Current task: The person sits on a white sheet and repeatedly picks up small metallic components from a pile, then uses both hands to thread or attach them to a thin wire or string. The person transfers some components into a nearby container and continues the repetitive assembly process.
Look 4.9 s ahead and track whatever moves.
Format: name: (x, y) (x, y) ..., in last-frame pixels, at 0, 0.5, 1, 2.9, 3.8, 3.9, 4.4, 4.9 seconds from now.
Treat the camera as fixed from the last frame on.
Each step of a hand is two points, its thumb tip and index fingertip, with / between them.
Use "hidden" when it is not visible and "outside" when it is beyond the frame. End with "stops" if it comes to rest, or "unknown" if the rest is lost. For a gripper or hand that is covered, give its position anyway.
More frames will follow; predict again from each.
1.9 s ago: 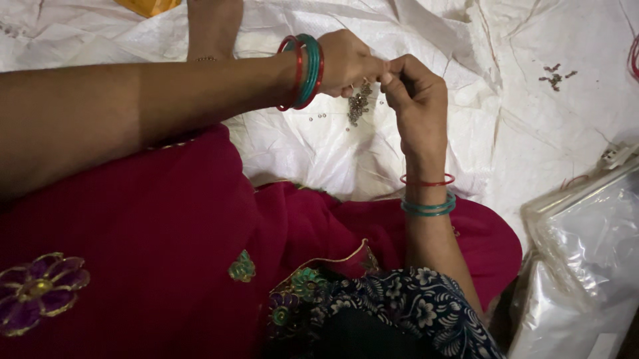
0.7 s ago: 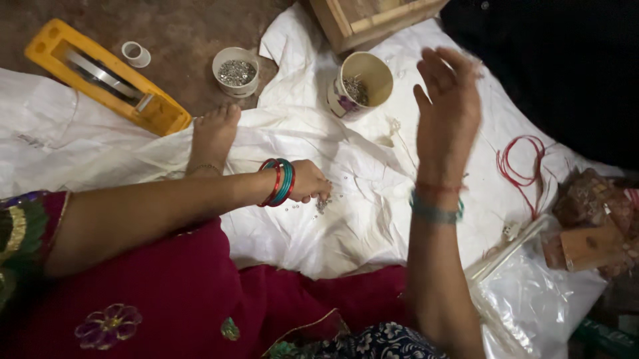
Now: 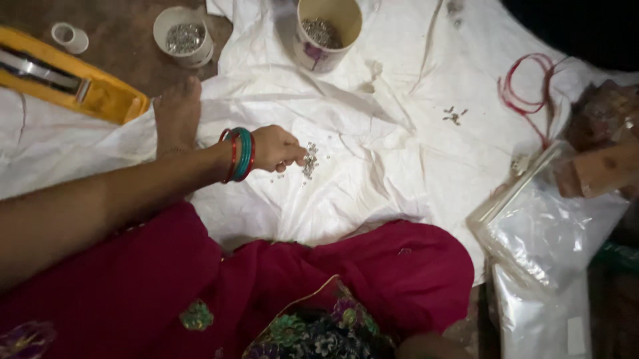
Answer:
bunch of small silver metal pins: hidden (313, 160) (303, 158) (299, 155) (318, 146) (319, 146) (324, 142) (320, 140)
left hand: (307, 153)/(300, 165) (320, 146)/(313, 160) (318, 147)/(313, 163) (311, 144)/(320, 150) (335, 98)/(335, 142) (336, 99)/(335, 141) (344, 126)/(344, 137) (342, 126)/(340, 135)

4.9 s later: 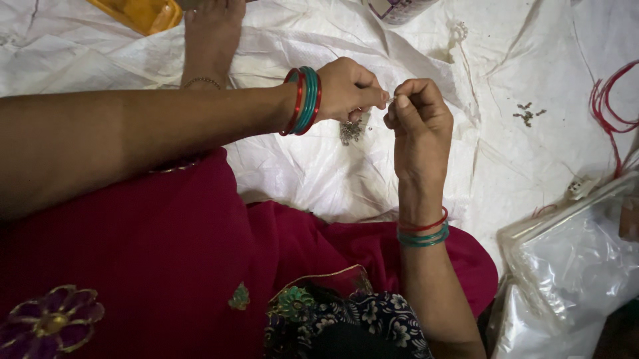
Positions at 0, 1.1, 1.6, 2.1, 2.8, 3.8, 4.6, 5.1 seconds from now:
bunch of small silver metal pins: (357, 109) (362, 93) (357, 88) (335, 96) hidden (354, 87) (355, 85) (356, 98)
left hand: (387, 99)/(381, 109) (378, 113)/(367, 109) (382, 104)/(374, 108) (359, 113)/(338, 120) (373, 104)/(361, 115) (372, 101)/(364, 104) stops
right hand: (399, 97)/(400, 95) (396, 117)/(388, 107) (386, 111)/(390, 101) (360, 116)/(369, 102) (375, 116)/(382, 108) (388, 112)/(386, 102) (375, 117)/(370, 105) (376, 105)/(378, 101)

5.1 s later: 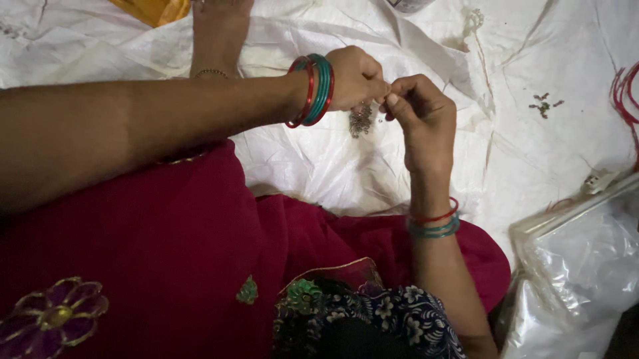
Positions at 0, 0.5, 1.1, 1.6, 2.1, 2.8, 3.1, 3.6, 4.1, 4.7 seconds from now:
bunch of small silver metal pins: (369, 90) (369, 103) (328, 101) (341, 82) (360, 88) (367, 79) (372, 79) (369, 77) (367, 76) (366, 89)
left hand: (388, 88)/(377, 99) (388, 74)/(376, 102) (356, 80)/(349, 100) (363, 102)/(371, 92) (379, 105)/(377, 94) (388, 93)/(378, 100) (392, 93)/(379, 96) (388, 93)/(375, 94) (387, 91)/(374, 91) (394, 62)/(383, 92)
right hand: (389, 97)/(392, 92) (378, 101)/(380, 96) (364, 91)/(369, 99) (367, 95)/(383, 83) (381, 100)/(390, 83) (391, 106)/(395, 85) (402, 105)/(405, 91) (390, 110)/(392, 99) (393, 102)/(396, 91) (376, 126)/(375, 115)

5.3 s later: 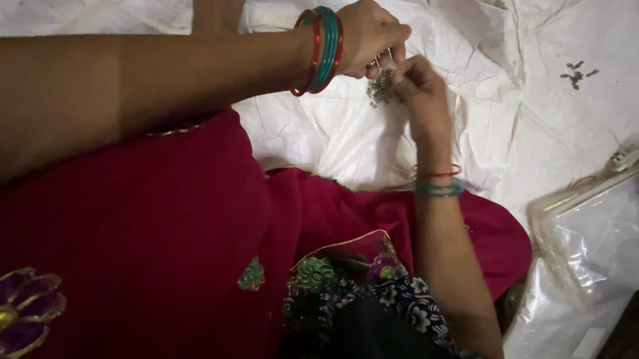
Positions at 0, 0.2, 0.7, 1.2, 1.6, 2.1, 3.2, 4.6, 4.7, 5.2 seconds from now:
bunch of small silver metal pins: (380, 58) (370, 65) (370, 71) (377, 45) (378, 43) (378, 44) (369, 77) (391, 50) (389, 53) (387, 34)
left hand: (409, 30)/(397, 60) (402, 42)/(391, 57) (398, 54)/(384, 65) (395, 59)/(382, 65) (394, 60)/(383, 64) (396, 59)/(383, 63) (409, 26)/(386, 73) (428, 32)/(419, 49) (428, 38)/(412, 57) (410, 49)/(393, 60)
right hand: (393, 75)/(395, 74) (408, 58)/(412, 55) (399, 63)/(411, 40) (392, 78)/(390, 62) (410, 66)/(409, 54) (396, 75)/(395, 66) (381, 65)/(385, 66) (449, 38)/(453, 41) (426, 42)/(433, 44) (404, 70)/(404, 56)

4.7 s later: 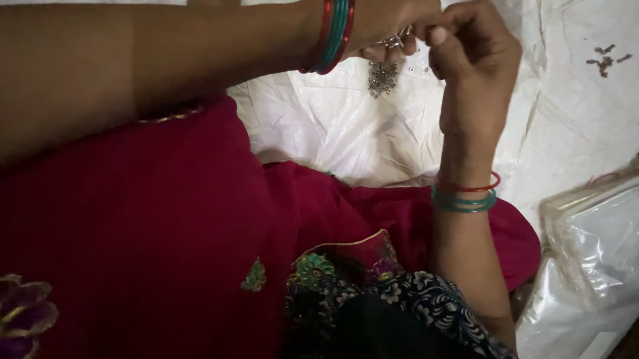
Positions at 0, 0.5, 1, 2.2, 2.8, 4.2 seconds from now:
bunch of small silver metal pins: (396, 39) (394, 18) (392, 15) (394, 13) hidden hidden
left hand: (438, 23)/(421, 43) (419, 34)/(401, 46) (411, 33)/(395, 42) (413, 29)/(398, 34) (412, 30)/(398, 39) (398, 45)/(397, 39)
right hand: (436, 27)/(443, 29) (412, 57)/(412, 42) (427, 48)/(435, 31) (423, 49)/(428, 34) (411, 43)/(409, 40) (430, 36)/(422, 48)

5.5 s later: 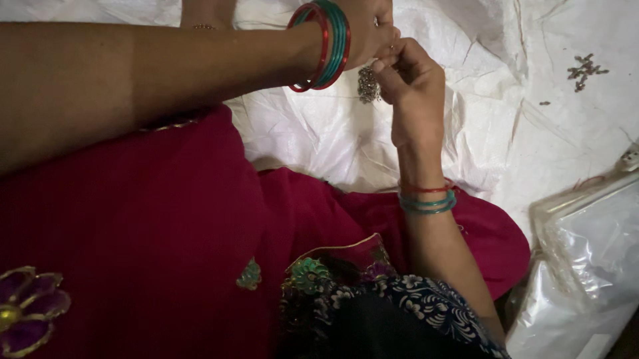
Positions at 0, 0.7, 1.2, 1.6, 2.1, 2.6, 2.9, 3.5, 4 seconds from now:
bunch of small silver metal pins: (376, 22) hidden hidden (380, 31) (379, 28) (382, 26) (384, 37) (384, 58) (377, 83)
left hand: (398, 30)/(384, 39) (397, 38)/(383, 46) (401, 37)/(386, 43) (399, 44)/(384, 50) (400, 41)/(384, 47) (405, 42)/(387, 47) (402, 54)/(391, 61) (383, 49)/(395, 60) (401, 64)/(400, 77)
right hand: (387, 61)/(388, 53) (388, 67)/(393, 62) (403, 67)/(403, 57) (390, 73)/(385, 55) (401, 71)/(398, 54) (413, 53)/(405, 47) (459, 34)/(397, 46) (399, 86)/(392, 72) outside

